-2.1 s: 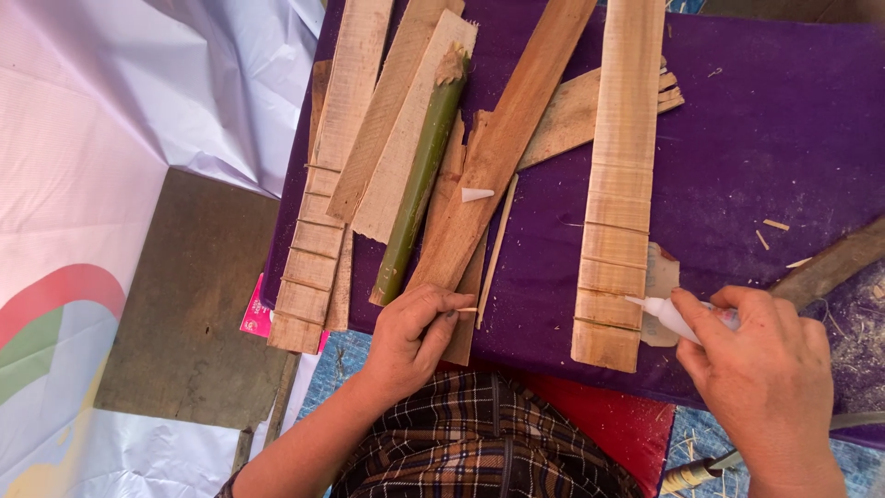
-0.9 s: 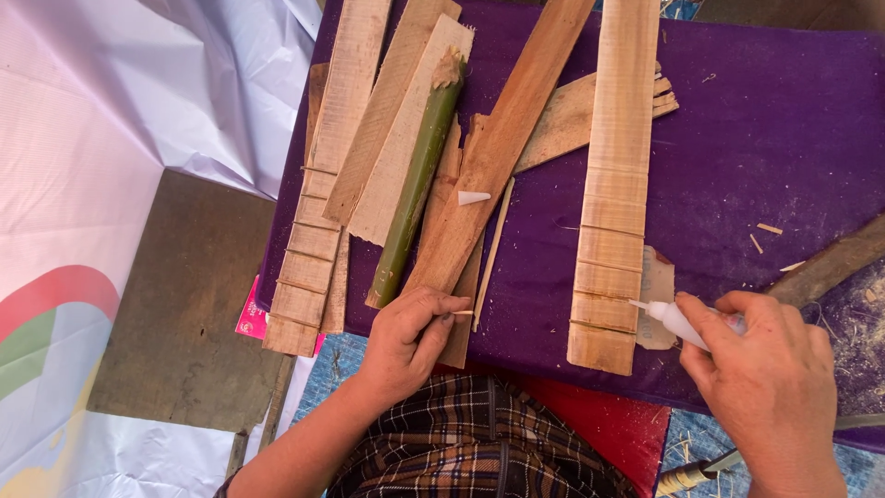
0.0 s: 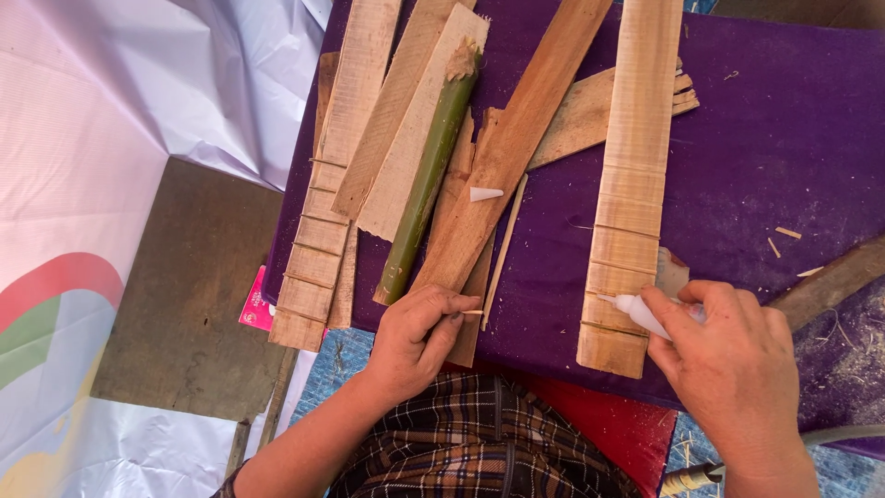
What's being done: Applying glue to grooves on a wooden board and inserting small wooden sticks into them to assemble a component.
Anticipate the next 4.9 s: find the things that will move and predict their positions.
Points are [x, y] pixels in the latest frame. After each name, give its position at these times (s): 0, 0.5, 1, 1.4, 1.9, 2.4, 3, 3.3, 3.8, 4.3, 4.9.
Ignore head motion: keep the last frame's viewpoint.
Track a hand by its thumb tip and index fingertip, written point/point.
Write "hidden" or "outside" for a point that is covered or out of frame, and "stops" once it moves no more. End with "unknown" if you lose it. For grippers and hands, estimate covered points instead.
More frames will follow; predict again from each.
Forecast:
white glue bottle: [654, 313] [663, 317] [686, 323] [722, 333] [686, 323] [724, 323] [744, 256] stops
small thin wooden stick: [469, 313] [468, 313] [468, 312] [471, 313] [472, 313] [484, 327] [623, 310] [648, 335] [625, 301] stops
left hand: [459, 311]/[477, 304] [458, 311]/[477, 304] [458, 311]/[477, 304] [459, 311]/[478, 304] [461, 311]/[479, 305] [473, 324]/[478, 325] [600, 317]/[602, 309] [627, 337]/[629, 330] [580, 300]/[590, 295] [581, 294]/[583, 293] [581, 293]/[583, 292]
right hand: [664, 334]/[651, 298] [671, 332]/[661, 303] [699, 341]/[689, 307] [721, 341]/[716, 302] [698, 342]/[684, 303] [715, 339]/[730, 299] [734, 285]/[825, 257] [661, 334]/[667, 331] [654, 312]/[656, 315] [652, 305]/[652, 308] [656, 305]/[654, 310]

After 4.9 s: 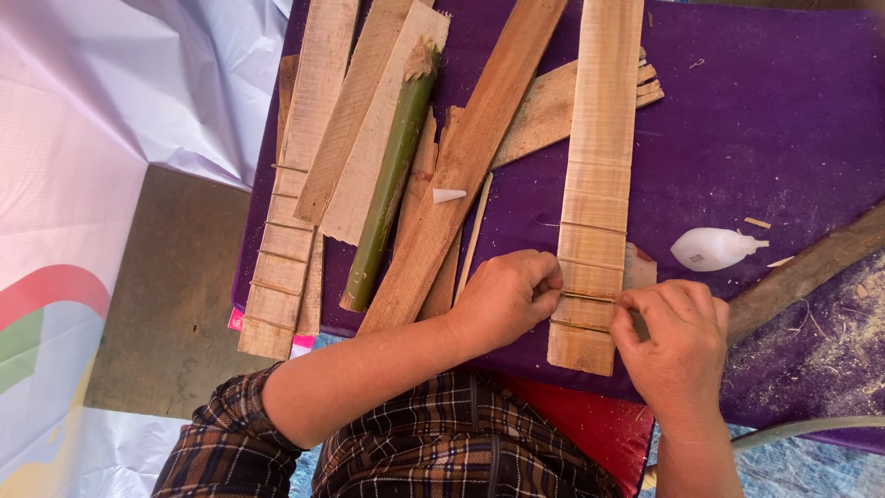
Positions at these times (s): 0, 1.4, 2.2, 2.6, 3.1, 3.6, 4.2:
small thin wooden stick: [589, 297] [583, 297] [588, 297] [587, 303] [569, 297] stops
left hand: [550, 293]/[552, 292] [547, 293]/[545, 293] [568, 290]/[549, 283] [561, 293]/[550, 286] [548, 296]/[524, 282] [463, 303]/[452, 297] [458, 340]/[478, 305]
right hand: [625, 303]/[623, 309] [613, 308]/[622, 310] [613, 302]/[628, 302] [614, 303]/[626, 300] [620, 305]/[642, 310] [716, 342]/[728, 344] [607, 405]/[641, 386]

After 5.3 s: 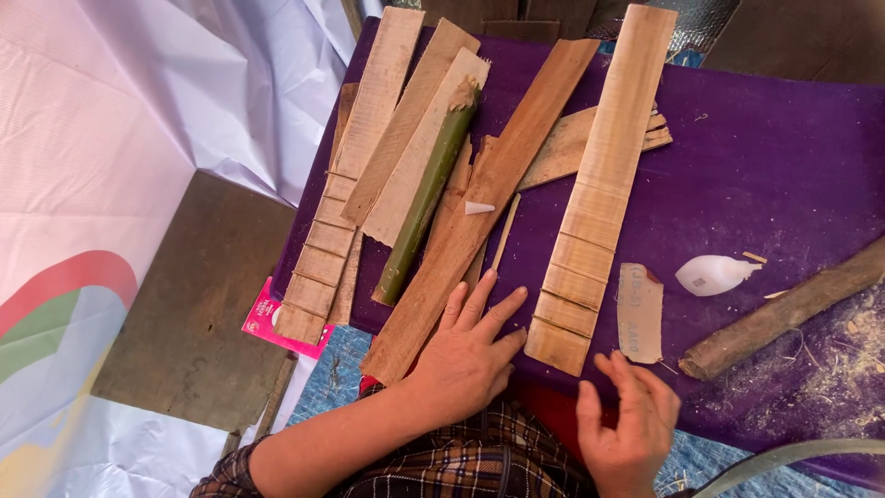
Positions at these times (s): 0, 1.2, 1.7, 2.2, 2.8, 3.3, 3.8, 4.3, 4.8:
white glue bottle: [714, 275] [714, 275] [714, 275] [714, 275] [704, 279] [699, 281] [700, 282] [706, 294] [618, 286]
small thin wooden stick: [578, 273] [585, 258] [580, 264] [580, 287] [580, 287] hidden hidden hidden [570, 194]
left hand: [507, 366]/[522, 333] [538, 291]/[559, 254] [547, 300]/[554, 269] [554, 313]/[554, 265] [556, 264]/[567, 265] [550, 262]/[564, 260] [559, 261]/[569, 266] [558, 251]/[575, 240] [545, 206]/[561, 202]
right hand: [583, 380]/[617, 355] [606, 299]/[631, 266] [600, 300]/[646, 255] [709, 308]/[774, 294] [689, 284]/[731, 279] [685, 288]/[723, 276] [684, 287]/[722, 278] [688, 297]/[719, 277] [609, 294]/[616, 265]

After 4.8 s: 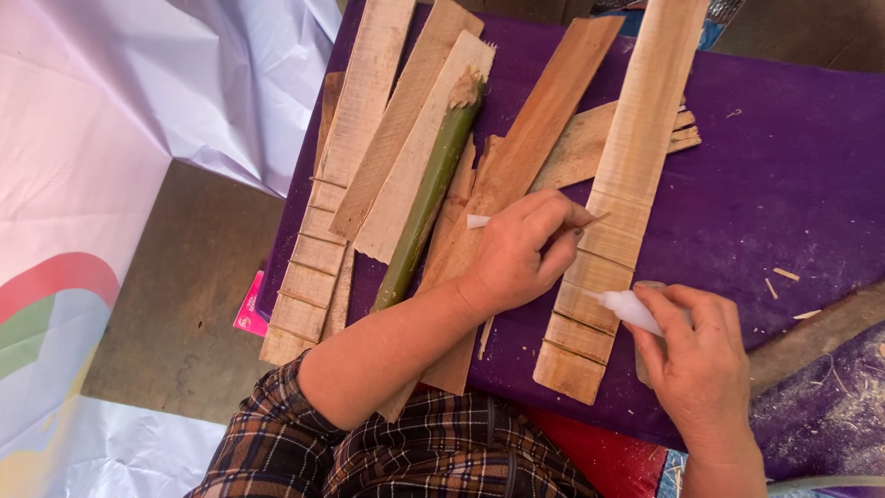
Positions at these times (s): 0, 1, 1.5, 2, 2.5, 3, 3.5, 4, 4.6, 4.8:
white glue bottle: [642, 311] [629, 300] [629, 303] [634, 306] [664, 320] [644, 311] [664, 320] [670, 326] [678, 325] [668, 322]
left hand: [565, 229]/[583, 226] [559, 223]/[576, 219] [559, 222]/[578, 218] [561, 221]/[577, 220] [561, 222]/[578, 223] [560, 222]/[577, 223] [558, 224]/[577, 223] [558, 225]/[577, 224] [565, 229]/[583, 227] [581, 243]/[598, 246]
right hand: [630, 320]/[640, 290] [625, 311]/[624, 284] [633, 320]/[623, 286] [637, 320]/[629, 291] [669, 340]/[661, 301] [654, 329]/[640, 294] [674, 337]/[660, 301] [678, 344]/[667, 303] [689, 344]/[673, 303] [676, 335]/[665, 301]

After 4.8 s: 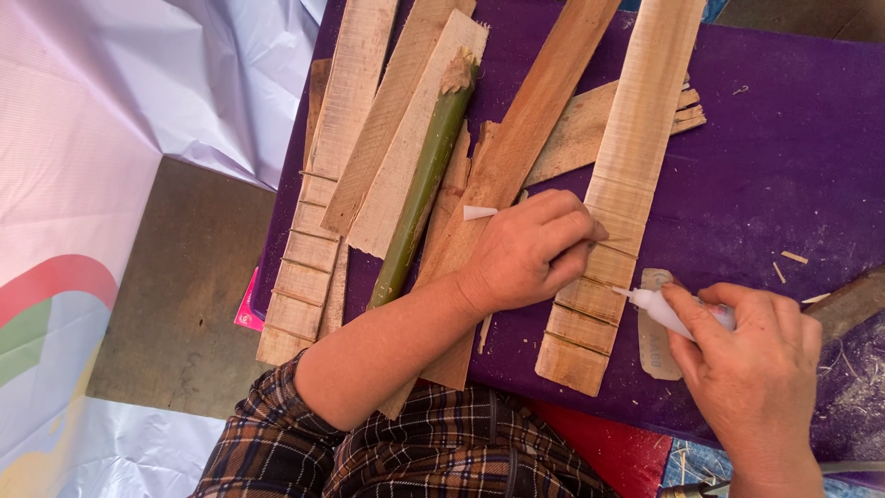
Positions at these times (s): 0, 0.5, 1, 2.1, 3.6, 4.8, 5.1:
white glue bottle: [673, 310] [674, 310] [660, 305] [746, 285] stops
small thin wooden stick: hidden hidden hidden [619, 300] [602, 283] stops
left hand: [581, 232]/[600, 235] [584, 240]/[599, 243] [582, 246]/[591, 248] [586, 288]/[582, 288] [573, 268]/[565, 257] stops
right hand: [681, 322]/[670, 288] [688, 328]/[671, 287] [668, 321]/[655, 284] [686, 323]/[694, 310] [624, 290]/[629, 295] [634, 294]/[639, 298] [636, 294]/[631, 287]

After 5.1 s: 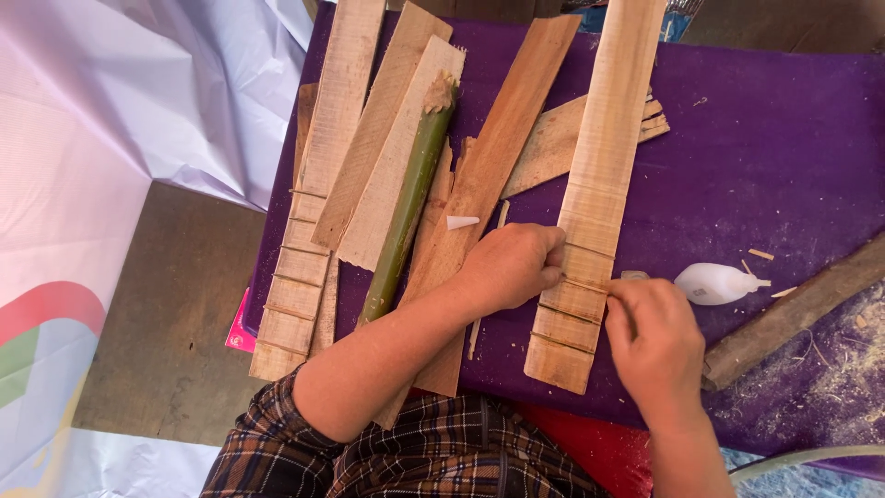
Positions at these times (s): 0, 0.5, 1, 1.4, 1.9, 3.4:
long pale grooved wooden board: [597, 188] [597, 188] [597, 188] [598, 186] [591, 230] [594, 228]
small thin wooden stick: [585, 285] [580, 285] [581, 288] [577, 333] stops
left hand: [550, 272]/[549, 269] [548, 273]/[546, 271] [555, 276]/[547, 273] [552, 285]/[546, 261] [533, 311]/[538, 280] [538, 299]/[521, 306]
right hand: [615, 296]/[609, 290] [606, 317]/[589, 294] [612, 318]/[592, 290] [630, 335]/[670, 280] [631, 368]/[652, 321] [691, 296]/[725, 271]

